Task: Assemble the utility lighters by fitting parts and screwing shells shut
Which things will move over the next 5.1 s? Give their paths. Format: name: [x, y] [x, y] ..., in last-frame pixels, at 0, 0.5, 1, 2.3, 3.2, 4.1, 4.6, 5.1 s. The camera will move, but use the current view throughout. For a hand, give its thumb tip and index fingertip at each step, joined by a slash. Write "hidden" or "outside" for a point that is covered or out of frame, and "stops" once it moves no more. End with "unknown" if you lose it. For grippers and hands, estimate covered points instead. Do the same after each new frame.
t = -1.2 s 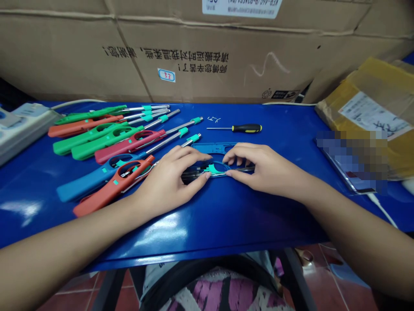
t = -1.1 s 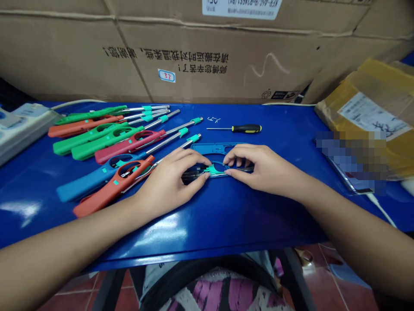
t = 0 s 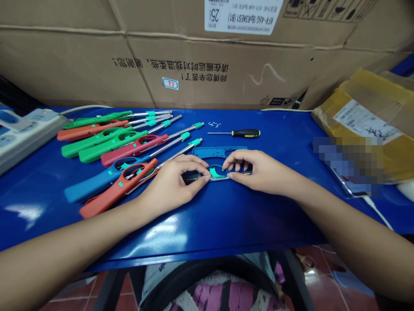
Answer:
left hand: [210, 177]/[211, 179] [209, 177]/[210, 168] [211, 178]/[215, 167] [209, 184]/[222, 183] [212, 190]/[223, 181] [210, 193]/[221, 182] stops
right hand: [230, 174]/[224, 172] [235, 171]/[233, 173] [235, 172]/[236, 176] [229, 177]/[226, 180] stops

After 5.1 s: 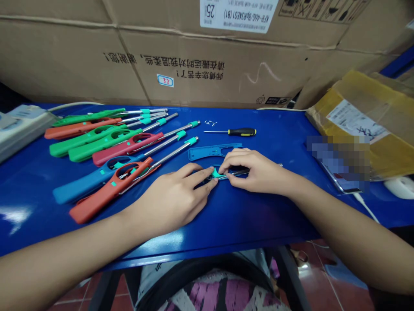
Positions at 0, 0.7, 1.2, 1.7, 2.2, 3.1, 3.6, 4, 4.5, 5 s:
blue lighter shell half: [213, 151] [213, 151] [213, 151] [213, 151] [213, 153] [215, 160] [209, 172] stops
left hand: [208, 194]/[217, 182] [208, 191]/[216, 182] [207, 193]/[214, 183] [197, 169]/[205, 158] [192, 161]/[197, 145] [204, 169]/[201, 161] [203, 185]/[199, 170] [200, 186]/[201, 173] [198, 186]/[200, 173] [196, 187]/[199, 174]
right hand: [229, 174]/[222, 178] [229, 174]/[221, 178] [228, 174]/[221, 177] [232, 155]/[226, 137] [237, 152]/[236, 148] [233, 161]/[228, 158] [231, 177]/[234, 173] [231, 178]/[234, 175] stops

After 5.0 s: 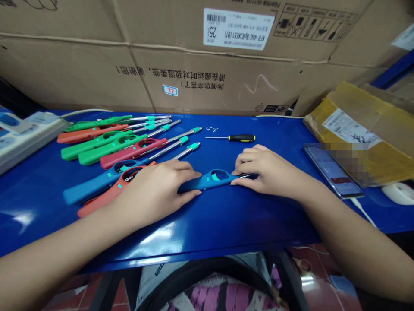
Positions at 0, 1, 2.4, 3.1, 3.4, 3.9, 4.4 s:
blue utility lighter body: [214, 181] [214, 182] [214, 182] [214, 178] [214, 181] [215, 170] [212, 170]
blue lighter shell half: [210, 178] [210, 178] [209, 180] [212, 175] [212, 178] [213, 168] [211, 167]
left hand: [198, 189]/[201, 178] [197, 191]/[199, 179] [199, 193]/[199, 180] [203, 184]/[204, 174] [209, 186]/[210, 180] [207, 177]/[210, 167] [207, 167]/[212, 165]
right hand: [233, 183]/[235, 180] [231, 183]/[237, 181] [233, 183]/[240, 182] [229, 179]/[230, 174] [222, 183]/[218, 177] [225, 172]/[226, 170] [222, 176]/[215, 165]

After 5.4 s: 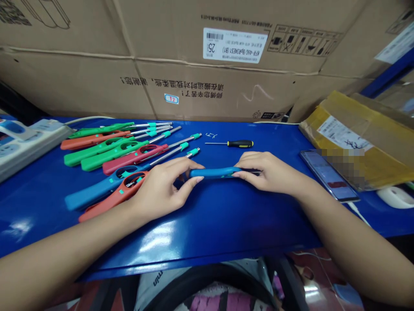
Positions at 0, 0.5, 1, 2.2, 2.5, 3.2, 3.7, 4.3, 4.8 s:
blue utility lighter body: [218, 173] [217, 167] [217, 167] [224, 181] [224, 180] [223, 181] [228, 187] [229, 191] [231, 196]
black and yellow screwdriver: [234, 143] [234, 143] [234, 143] [233, 143] [237, 147] [244, 141] [253, 129] [242, 149] [237, 162]
small silver screw: hidden hidden hidden hidden hidden [214, 136] [206, 131] [213, 176] [212, 187]
left hand: [201, 179]/[203, 172] [204, 165]/[201, 163] [209, 174]/[203, 174] [207, 181]/[211, 178] [210, 193]/[212, 177] [208, 192]/[213, 178] [211, 197]/[215, 180] [210, 197]/[204, 179] [218, 217]/[209, 199]
right hand: [234, 176]/[232, 176] [229, 177]/[223, 157] [232, 167]/[234, 172] [242, 150]/[236, 141] [245, 152]/[240, 147] [253, 146]/[248, 142] [273, 122]/[265, 125] [249, 125]/[249, 139] [238, 141]/[243, 152]

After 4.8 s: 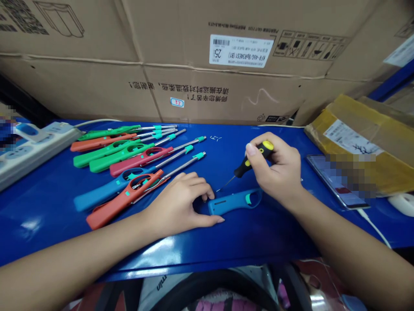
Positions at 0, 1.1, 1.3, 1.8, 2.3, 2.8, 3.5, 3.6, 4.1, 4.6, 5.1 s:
black and yellow screwdriver: [245, 167] [257, 156] [258, 156] [252, 160] [249, 164] [254, 174] [239, 187] [239, 187] [239, 189] [237, 190] [243, 189]
small silver screw: [218, 191] [216, 187] [215, 186] [214, 188] [214, 191] [217, 200] [213, 206] stops
left hand: [223, 222]/[214, 203] [218, 193]/[223, 191] [217, 192]/[222, 191] [216, 192]/[219, 194] [216, 195]/[215, 196] [222, 215]/[225, 197] [224, 217]/[225, 199] stops
right hand: [245, 146]/[250, 157] [274, 121]/[268, 144] [279, 120]/[271, 144] [269, 129]/[263, 148] [261, 136]/[256, 151] [270, 142]/[262, 155] [251, 168]/[247, 175] [253, 166]/[248, 174] [252, 174]/[249, 177] [240, 180]/[241, 182] [251, 178]/[249, 179]

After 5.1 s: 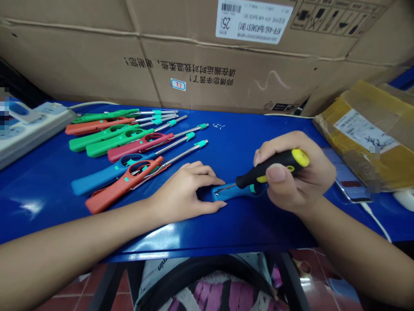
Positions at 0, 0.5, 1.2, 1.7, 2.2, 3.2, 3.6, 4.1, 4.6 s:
black and yellow screwdriver: [254, 175] [257, 175] [253, 177] [252, 176] [265, 167] [261, 171] [264, 170] [255, 175] [254, 176]
small silver screw: [217, 194] [218, 194] [218, 194] [217, 194] [218, 186] [220, 186] [219, 194] stops
left hand: [226, 205]/[227, 188] [225, 205]/[227, 186] [224, 204]/[227, 187] [224, 202]/[226, 186] [222, 192]/[226, 185] [222, 190]/[223, 190] [226, 206]/[228, 182] [223, 205]/[227, 186] [223, 205]/[227, 188]
right hand: [262, 163]/[258, 165] [269, 162]/[259, 166] [260, 165]/[255, 171] [260, 164]/[255, 167] [290, 144]/[274, 151] [274, 159]/[269, 163] [280, 148]/[273, 157] [266, 158]/[265, 164] [262, 163]/[263, 171]

